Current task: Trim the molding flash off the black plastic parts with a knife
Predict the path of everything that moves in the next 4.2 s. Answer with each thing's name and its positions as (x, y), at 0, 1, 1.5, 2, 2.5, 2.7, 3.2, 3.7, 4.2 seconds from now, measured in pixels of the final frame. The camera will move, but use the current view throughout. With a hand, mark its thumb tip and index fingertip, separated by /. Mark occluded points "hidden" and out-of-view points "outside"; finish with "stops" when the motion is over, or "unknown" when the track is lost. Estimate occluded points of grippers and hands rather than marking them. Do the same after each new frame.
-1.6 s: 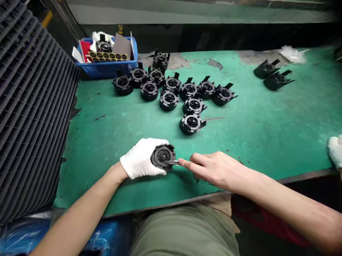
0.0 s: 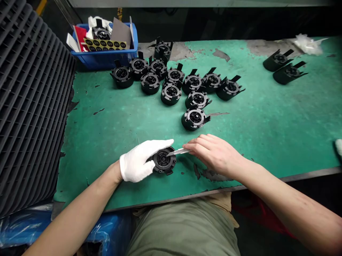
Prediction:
slim metal utility knife: (179, 151) (177, 155) (176, 154) (178, 154) (176, 154) (175, 157) (185, 151) (178, 158) (176, 156)
left hand: (159, 162)/(173, 142) (167, 180)/(172, 144) (168, 181)/(172, 143) (168, 180)/(172, 143) (171, 176)/(171, 138) (167, 170)/(170, 138) (168, 171)/(170, 138) (175, 176)/(165, 140) (174, 173)/(166, 141)
right hand: (193, 151)/(185, 147) (195, 155)/(183, 152) (192, 154)/(182, 151) (194, 155)/(186, 152) (192, 164)/(184, 155) (192, 167)/(182, 157) (200, 163)/(191, 152) (193, 173)/(183, 160) (193, 168)/(182, 156)

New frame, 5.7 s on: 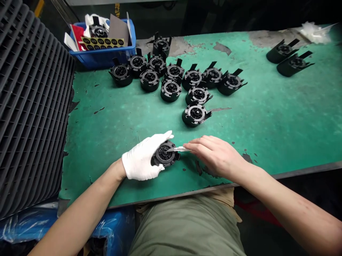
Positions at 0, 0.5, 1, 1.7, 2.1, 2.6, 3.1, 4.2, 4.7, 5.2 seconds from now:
slim metal utility knife: (180, 149) (178, 150) (187, 142) (177, 150) (175, 155) (178, 150) (176, 154) (178, 149) (178, 153) (183, 150)
left hand: (158, 165)/(171, 133) (158, 164)/(172, 133) (170, 166)/(168, 129) (175, 171)/(168, 132) (174, 172)/(168, 132) (174, 173)/(168, 133) (174, 172)/(167, 132) (172, 165)/(167, 129) stops
right hand: (196, 151)/(184, 147) (195, 151)/(183, 148) (198, 148)/(191, 142) (194, 157)/(185, 150) (190, 163)/(183, 156) (195, 157)/(186, 150) (193, 161)/(185, 155) (194, 158)/(184, 150) (193, 161)/(184, 155) (187, 157)/(184, 150)

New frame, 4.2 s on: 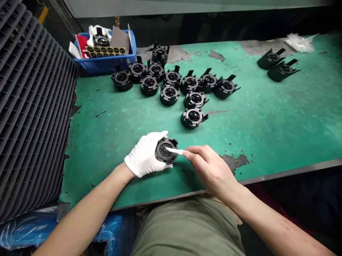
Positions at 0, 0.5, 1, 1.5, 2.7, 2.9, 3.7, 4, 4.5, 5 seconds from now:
round black plastic part with prongs: (166, 150) (166, 150) (166, 152) (167, 152) (167, 153) (166, 152) (153, 137) (156, 142) (167, 160) (168, 162)
slim metal utility knife: (177, 151) (178, 154) (183, 152) (178, 152) (178, 154) (178, 155) (170, 130) (172, 134) (186, 153) (179, 154)
left hand: (172, 166)/(166, 132) (171, 167)/(166, 131) (170, 167)/(167, 133) (170, 167)/(168, 135) (170, 167)/(169, 135) (173, 174)/(165, 130) (145, 138)/(147, 123) (148, 135)/(151, 127) (170, 184)/(169, 142) (174, 183)/(174, 151)
right hand: (193, 159)/(183, 152) (192, 162)/(184, 156) (186, 158)/(183, 151) (185, 157)/(183, 152) (185, 160)/(184, 157) (186, 161)/(184, 158) (177, 135)/(170, 130) (180, 139)/(174, 131) (194, 158)/(188, 150) (190, 158)/(185, 152)

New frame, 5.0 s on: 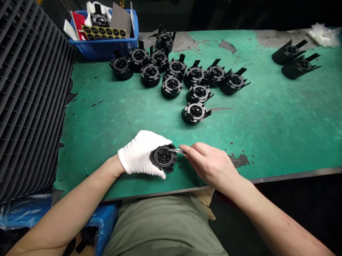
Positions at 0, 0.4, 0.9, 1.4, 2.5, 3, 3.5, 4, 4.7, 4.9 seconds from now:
right hand: (188, 155)/(183, 148) (187, 153)/(181, 148) (192, 149)/(182, 147) (190, 151)/(182, 146) (195, 155)/(182, 148) unknown

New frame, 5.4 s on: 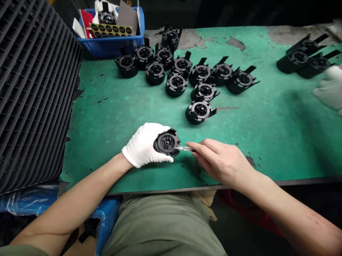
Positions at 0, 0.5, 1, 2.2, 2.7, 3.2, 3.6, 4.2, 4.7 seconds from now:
slim metal utility knife: (184, 149) (185, 150) (183, 144) (182, 142) (182, 142) (184, 142) (186, 147) (183, 147) (183, 147)
left hand: (174, 165)/(171, 132) (172, 162)/(160, 141) (177, 166)/(164, 128) (182, 160)/(173, 131) (182, 160)/(173, 131) stops
right hand: (195, 154)/(189, 146) (193, 156)/(188, 148) (192, 149)/(189, 141) (199, 140)/(190, 138) (197, 139)/(188, 137) (196, 142)/(190, 137) (197, 154)/(192, 146) (194, 154)/(190, 146) (198, 153)/(191, 149)

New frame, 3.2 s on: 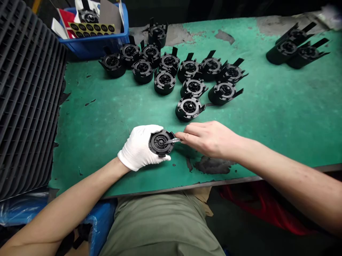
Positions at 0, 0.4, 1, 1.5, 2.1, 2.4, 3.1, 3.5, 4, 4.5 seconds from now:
right hand: (186, 140)/(180, 135) (188, 152)/(183, 143) (184, 152)/(181, 144) (188, 151)/(182, 147) (194, 146)/(184, 144) (199, 153)/(183, 144) (191, 142)/(183, 140) (190, 138)/(181, 137) (187, 138)/(179, 136) (185, 135)/(176, 133)

